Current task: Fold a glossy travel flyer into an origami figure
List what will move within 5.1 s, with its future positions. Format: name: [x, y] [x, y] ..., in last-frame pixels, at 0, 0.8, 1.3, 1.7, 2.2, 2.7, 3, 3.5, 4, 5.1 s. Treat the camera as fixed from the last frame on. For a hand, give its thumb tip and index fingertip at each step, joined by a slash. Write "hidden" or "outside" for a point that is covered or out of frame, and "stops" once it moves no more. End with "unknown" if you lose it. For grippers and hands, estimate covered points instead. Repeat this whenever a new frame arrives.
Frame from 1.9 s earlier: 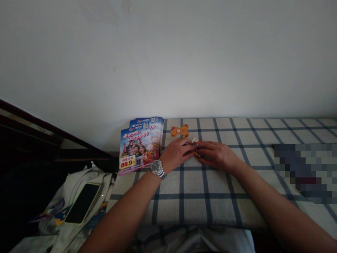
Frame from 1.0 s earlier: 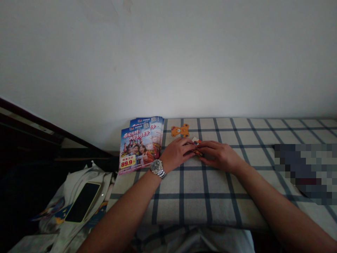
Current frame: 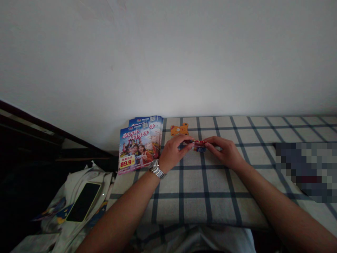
right hand: [206, 146]/[203, 145] [204, 145]/[202, 147] [203, 147]/[201, 144] [203, 146]/[202, 145] [201, 148]/[200, 147] stops

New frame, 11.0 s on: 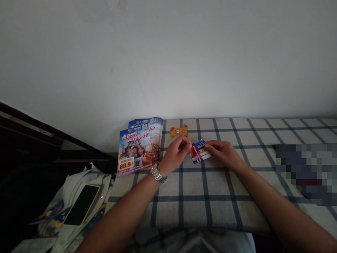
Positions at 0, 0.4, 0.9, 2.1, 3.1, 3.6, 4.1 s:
small folded glossy flyer: [199, 151] [200, 153] [199, 161] [195, 155] [196, 153] [195, 153] [194, 149]
left hand: [193, 144]/[191, 147] [194, 148]/[191, 149] [198, 150]/[196, 153] [193, 145]/[192, 151] [191, 143]/[190, 148] [190, 143]/[191, 146] [188, 140]/[188, 146]
right hand: [205, 146]/[200, 148] [204, 148]/[201, 151] [201, 155]/[200, 160] [201, 148]/[201, 157] [199, 155]/[199, 160] [199, 155]/[201, 160] [199, 154]/[197, 159]

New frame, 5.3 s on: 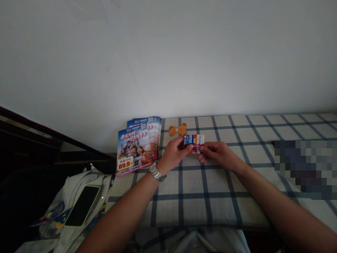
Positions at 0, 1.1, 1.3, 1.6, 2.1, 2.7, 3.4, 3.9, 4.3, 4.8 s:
small folded glossy flyer: [194, 144] [195, 144] [196, 144] [198, 141] [198, 146] [197, 152] [198, 159] [199, 153] [200, 152] [197, 148]
left hand: [195, 146]/[191, 146] [194, 145]/[192, 143] [195, 146]/[192, 144] [194, 145]/[190, 140] [192, 143]/[193, 139] [194, 144]/[192, 143] [197, 150]/[195, 151] [196, 147]/[195, 148] [195, 147]/[194, 149] [192, 145]/[192, 146]
right hand: [200, 149]/[199, 156] [200, 150]/[197, 148] [201, 149]/[201, 151] [202, 146]/[203, 148] [204, 142]/[201, 141] [202, 145]/[202, 149] [199, 151]/[199, 155] [202, 144]/[202, 148] [202, 144]/[202, 148] [203, 145]/[201, 144]

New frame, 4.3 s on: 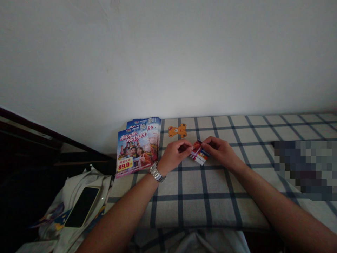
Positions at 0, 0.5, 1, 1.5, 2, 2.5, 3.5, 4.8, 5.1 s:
small folded glossy flyer: [199, 153] [196, 149] [196, 143] [195, 146] [194, 146] [194, 147] stops
left hand: [195, 148]/[193, 150] [192, 146]/[192, 147] [191, 144]/[193, 144] [190, 152]/[194, 149] [191, 154]/[197, 148] [192, 155]/[198, 150] [194, 156]/[196, 150] [191, 149]/[192, 145] [191, 147]/[193, 145]
right hand: [202, 145]/[202, 148] [202, 145]/[200, 144] [205, 145]/[202, 142] [203, 149]/[198, 146] [203, 153]/[197, 150] [202, 154]/[197, 152] [203, 153]/[197, 153] [200, 146]/[198, 143] [199, 145]/[196, 142]

